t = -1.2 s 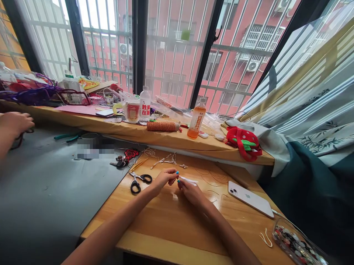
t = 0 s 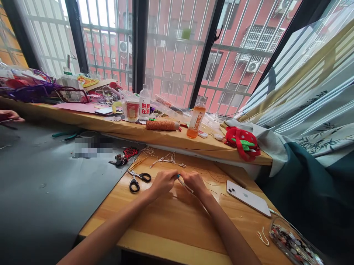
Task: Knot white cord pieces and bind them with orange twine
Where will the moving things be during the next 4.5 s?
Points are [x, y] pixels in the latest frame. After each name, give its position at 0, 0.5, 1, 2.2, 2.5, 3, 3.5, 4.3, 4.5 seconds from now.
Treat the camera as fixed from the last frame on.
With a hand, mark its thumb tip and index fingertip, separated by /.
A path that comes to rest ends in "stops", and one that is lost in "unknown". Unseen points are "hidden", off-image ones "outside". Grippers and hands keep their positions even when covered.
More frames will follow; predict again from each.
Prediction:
white cord bundle with orange twine: [184, 185] [180, 180] [182, 178] [178, 176] [178, 174] [180, 176] [181, 174] stops
left hand: [176, 177]/[178, 181] [174, 172]/[175, 177] [175, 171]/[175, 176] [177, 170]/[176, 176] [178, 169]/[178, 173] [179, 175]/[181, 169] [176, 174]/[180, 168] [179, 178]/[179, 171] [180, 178]/[179, 172]
right hand: [185, 179]/[183, 178] [180, 187]/[176, 188] [178, 184]/[175, 184] [178, 176]/[178, 183] [179, 174]/[178, 180] [180, 176]/[176, 175] [183, 173]/[179, 172] [183, 172]/[179, 170] [183, 172]/[179, 169]

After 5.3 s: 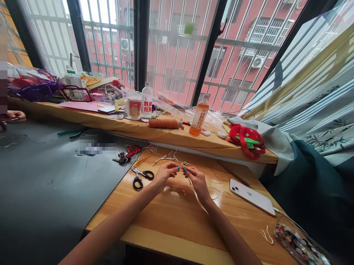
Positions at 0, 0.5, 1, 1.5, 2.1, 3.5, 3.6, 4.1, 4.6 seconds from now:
left hand: [180, 168]/[179, 168] [181, 170]/[181, 169] [179, 172]/[182, 173] [178, 173]/[180, 174] [179, 171]/[181, 170] [181, 172]/[180, 174] [184, 176]/[183, 179] [178, 165]/[184, 175] [180, 170]/[181, 170]

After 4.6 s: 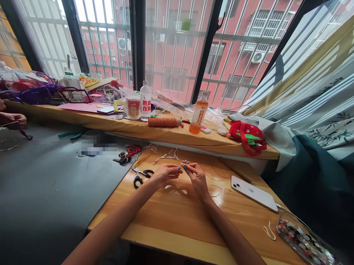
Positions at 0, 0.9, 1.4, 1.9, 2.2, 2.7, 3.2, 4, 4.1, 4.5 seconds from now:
white cord bundle with orange twine: [184, 166] [182, 166] [182, 167] [182, 167] [181, 168] [181, 169] [183, 172] [178, 175] [178, 175] [184, 174]
right hand: [185, 168]/[182, 165] [185, 168]/[182, 165] [185, 169]/[182, 166] [184, 169]/[181, 167] [184, 170]/[181, 167] [183, 171]/[179, 166] [184, 170]/[180, 166] [182, 173]/[177, 170] [183, 173]/[177, 170] [187, 171]/[184, 173]

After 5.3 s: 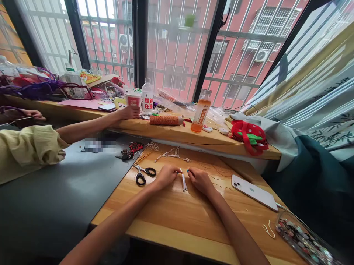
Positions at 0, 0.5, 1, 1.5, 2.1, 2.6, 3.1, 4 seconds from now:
white cord bundle with orange twine: [184, 181] [185, 175] [185, 180] [186, 181] [187, 180] [184, 179] [184, 175] [183, 173]
left hand: [175, 172]/[182, 172] [180, 174]/[184, 176] [177, 171]/[182, 171] [180, 173]/[181, 174] [183, 170]/[181, 176] [179, 172]/[184, 173] [177, 174]/[182, 175] [178, 175]/[181, 177]
right hand: [189, 172]/[189, 176] [189, 171]/[190, 175] [190, 172]/[185, 164] [187, 175]/[186, 175] [186, 175]/[184, 175] [187, 176]/[184, 174] [188, 175]/[184, 176] [187, 173]/[184, 177]

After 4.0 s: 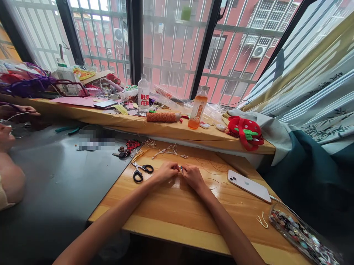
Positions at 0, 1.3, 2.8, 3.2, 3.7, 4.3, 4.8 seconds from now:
white cord bundle with orange twine: [180, 169] [181, 166] [158, 138] [170, 145] [172, 151] [176, 162] [177, 166]
black-handled scissors: [141, 170] [141, 170] [150, 176] [174, 189] [181, 189] [191, 185] [188, 182]
left hand: [175, 171]/[179, 173] [174, 159]/[175, 161] [153, 140]/[157, 140] [164, 146]/[166, 150] [168, 148]/[166, 155] [172, 155]/[171, 160] [174, 158]/[173, 163]
right hand: [184, 169]/[181, 173] [187, 164]/[184, 163] [150, 182]/[149, 181] [182, 192]/[180, 195] [188, 198]/[181, 192] [188, 189]/[183, 182] [186, 186]/[181, 181]

